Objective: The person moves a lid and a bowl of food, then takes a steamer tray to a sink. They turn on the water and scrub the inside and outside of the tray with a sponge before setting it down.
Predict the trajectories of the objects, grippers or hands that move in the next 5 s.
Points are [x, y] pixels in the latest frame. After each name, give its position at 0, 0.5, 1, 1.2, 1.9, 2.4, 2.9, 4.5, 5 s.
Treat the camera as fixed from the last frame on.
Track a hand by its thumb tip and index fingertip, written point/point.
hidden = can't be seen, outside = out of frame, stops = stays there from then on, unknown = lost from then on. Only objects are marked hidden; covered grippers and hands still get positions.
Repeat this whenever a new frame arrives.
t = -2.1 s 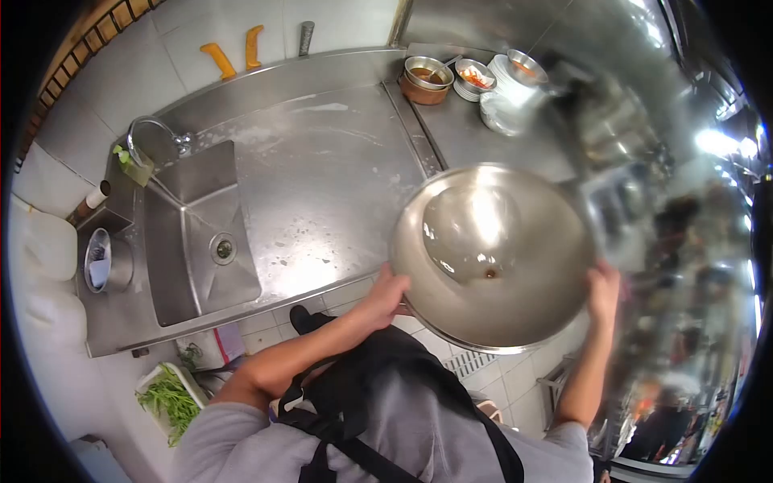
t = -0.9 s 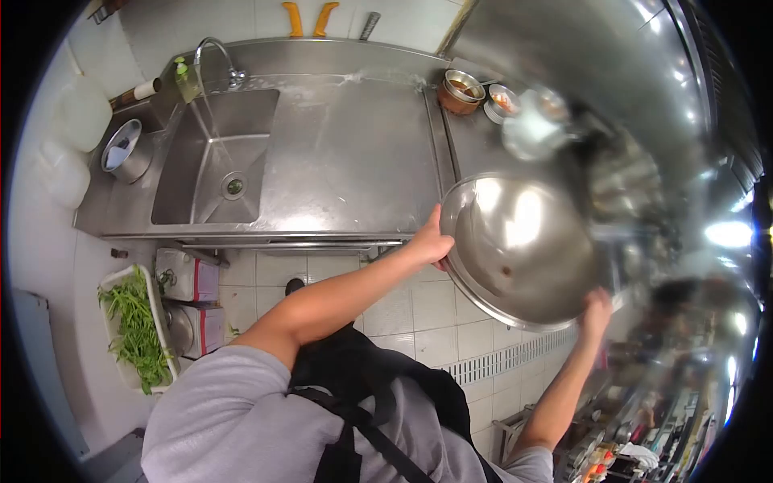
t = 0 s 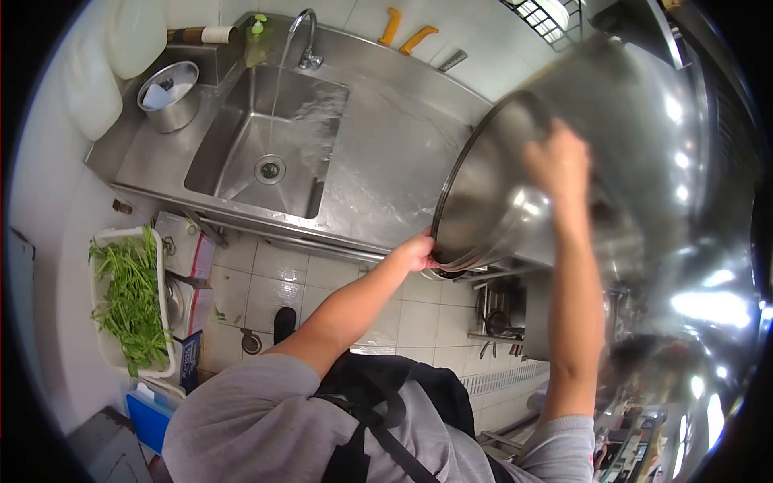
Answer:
large domed steel lid: [498, 187] [493, 189] [474, 219] [471, 219] [481, 227] [474, 227] [490, 231] [446, 217] [442, 208]
left hand: [441, 247]/[444, 222] [449, 250]/[447, 231] [356, 179]/[355, 179] [464, 185]/[455, 168] [506, 219]/[511, 212] [498, 231]/[500, 227] [499, 254]/[506, 254] [485, 186]/[476, 171] [478, 185]/[467, 173]
right hand: [540, 141]/[552, 135] [533, 186]/[552, 154] [441, 281]/[439, 265] [430, 282]/[426, 270] [486, 310]/[491, 302] [421, 392]/[419, 391] [435, 380]/[432, 379] [406, 386]/[402, 387] [354, 406]/[350, 404]

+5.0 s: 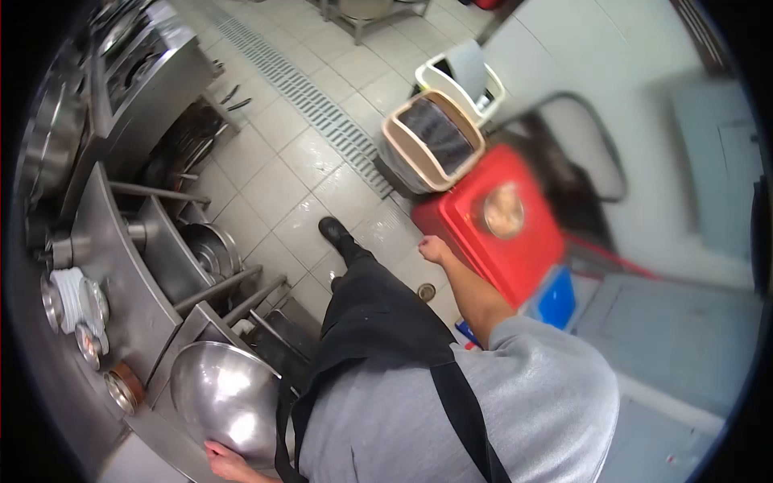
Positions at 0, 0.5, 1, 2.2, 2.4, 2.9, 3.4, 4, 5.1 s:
large domed steel lid: [227, 398] [228, 314] [442, 224] [508, 209] [506, 209] [506, 209] [506, 209] hidden hidden
small metal bowl of bagged food: [501, 211] [501, 211] [501, 215] [550, 269] [555, 268] [558, 265] [556, 263] hidden hidden
left hand: [205, 438]/[208, 440] [177, 368]/[171, 364] [475, 205]/[453, 228] [542, 207]/[531, 203] [532, 207]/[520, 202] [340, 296]/[333, 306] [304, 281]/[304, 285] [266, 272]/[272, 275] unknown
right hand: [421, 245]/[421, 244] [469, 300]/[466, 303] [505, 230]/[501, 236] [541, 278]/[541, 287] [545, 276]/[546, 285] [535, 272]/[546, 276] [454, 279]/[453, 283] [392, 192]/[394, 194] unknown

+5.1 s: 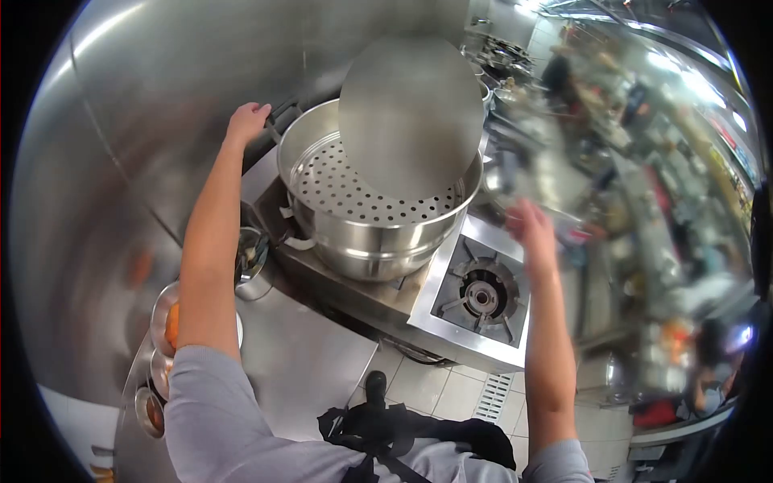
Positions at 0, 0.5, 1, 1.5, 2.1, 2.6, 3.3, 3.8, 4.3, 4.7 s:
perforated steel steamer tray: [368, 181] [385, 174] [478, 196] [555, 288] [276, 461] outside hidden hidden hidden hidden
left hand: [270, 103]/[260, 105] [282, 97]/[270, 111] [276, 82]/[271, 101] [306, 136]/[307, 156] [134, 419]/[144, 420] unknown
right hand: [525, 199]/[514, 201] [521, 177]/[515, 180] [648, 218]/[631, 217] unknown

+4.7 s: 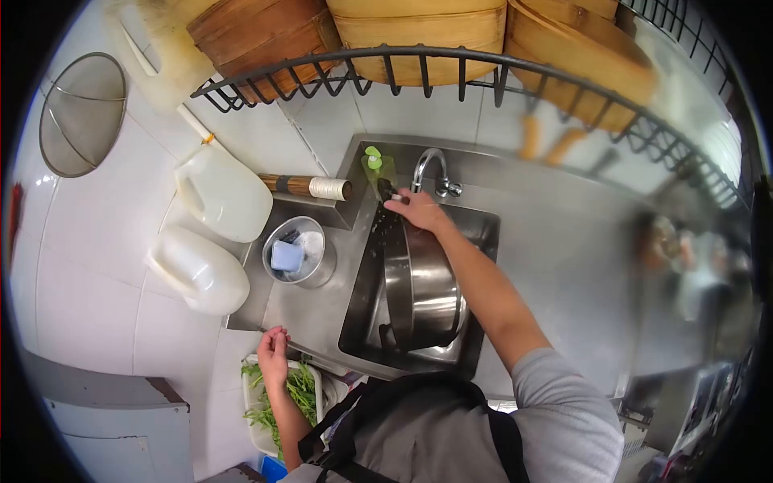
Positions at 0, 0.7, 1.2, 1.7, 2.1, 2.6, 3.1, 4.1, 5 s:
perforated steel steamer tray: [422, 280] [412, 286] [418, 272] [411, 278] [407, 263] [409, 269] [428, 292] [427, 277] [419, 299]
left hand: [280, 331]/[281, 326] [310, 305]/[308, 298] [426, 213]/[421, 191] [421, 198]/[420, 185] [415, 172]/[414, 165] [423, 179]/[423, 181] [410, 188]/[410, 186] [389, 332]/[367, 307] [383, 365]/[379, 347]
right hand: [385, 202]/[398, 191] [408, 206]/[416, 204] [454, 172]/[449, 182] [493, 238]/[494, 231] [529, 365]/[530, 360] [532, 406]/[534, 399] [533, 389]/[531, 384] [449, 297]/[446, 274] [406, 251]/[404, 228]

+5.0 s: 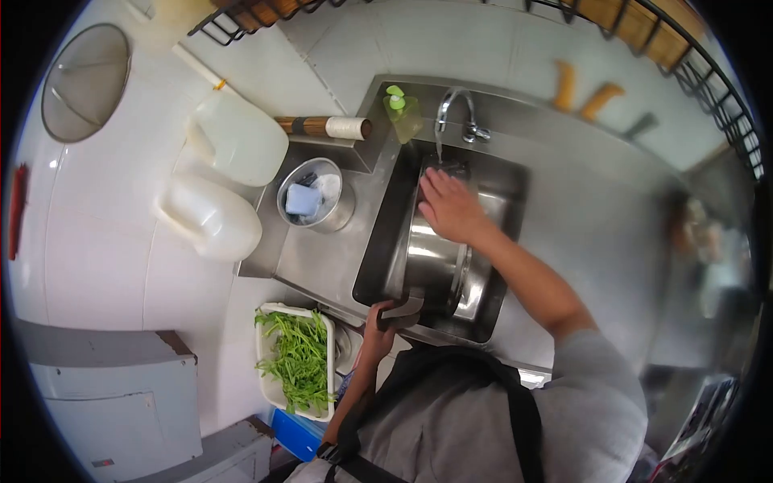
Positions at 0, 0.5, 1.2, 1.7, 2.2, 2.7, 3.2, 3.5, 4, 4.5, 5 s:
perforated steel steamer tray: [437, 251] [439, 245] [429, 246] [473, 298] [474, 265] [441, 240] [450, 237] [471, 241] [486, 223] [451, 228] [432, 240]
left hand: [393, 321]/[390, 300] [417, 215]/[405, 206] [377, 191]/[374, 195] [367, 331]/[351, 319] [388, 305]/[391, 304] [395, 292]/[396, 288] [454, 133]/[453, 130] [453, 125]/[447, 130] [458, 183]/[447, 168] [409, 290]/[397, 268] [384, 308]/[377, 300]
right hand: [426, 197]/[426, 172] [453, 177]/[458, 167] [512, 166]/[505, 166] [554, 147]/[532, 157] [526, 141]/[507, 151] [437, 150]/[442, 148] [456, 183]/[467, 164] [473, 208]/[478, 185] [501, 230]/[488, 211] [487, 158]/[485, 146] [478, 129]/[478, 120]

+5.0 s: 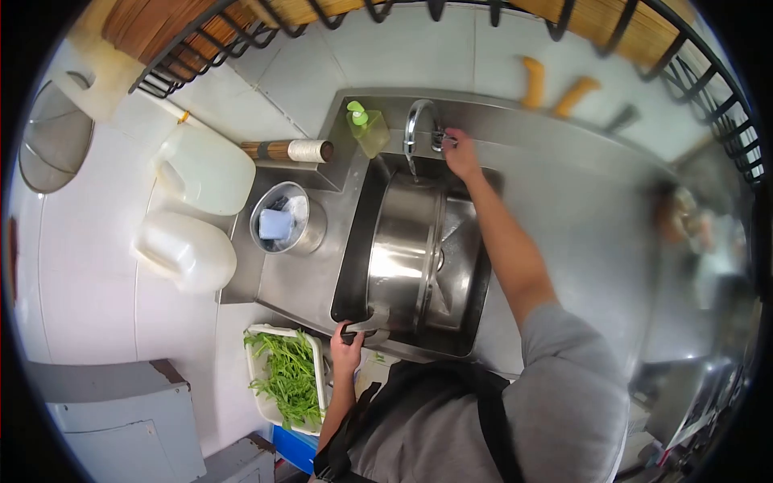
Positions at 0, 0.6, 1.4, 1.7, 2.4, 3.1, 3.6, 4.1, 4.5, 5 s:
perforated steel steamer tray: [405, 256] [407, 253] [421, 246] [421, 247] [456, 302] [523, 305] [550, 288] [532, 307] [539, 303] [539, 303]
left hand: [361, 327]/[354, 320] [374, 314]/[362, 310] [397, 332]/[390, 331] [395, 333]/[390, 329] [416, 326]/[416, 314] [591, 396]/[591, 362] [436, 332]/[439, 319] [347, 331]/[350, 320] [299, 292]/[301, 285] [271, 220]/[263, 214]
right hand: [445, 137]/[445, 127] [430, 150]/[418, 139] [447, 144]/[448, 130] [458, 128]/[447, 151] [581, 375]/[571, 370] [603, 397]/[608, 376] [635, 346]/[647, 338] [469, 310]/[468, 301] [484, 304]/[481, 303] [406, 314]/[400, 291]

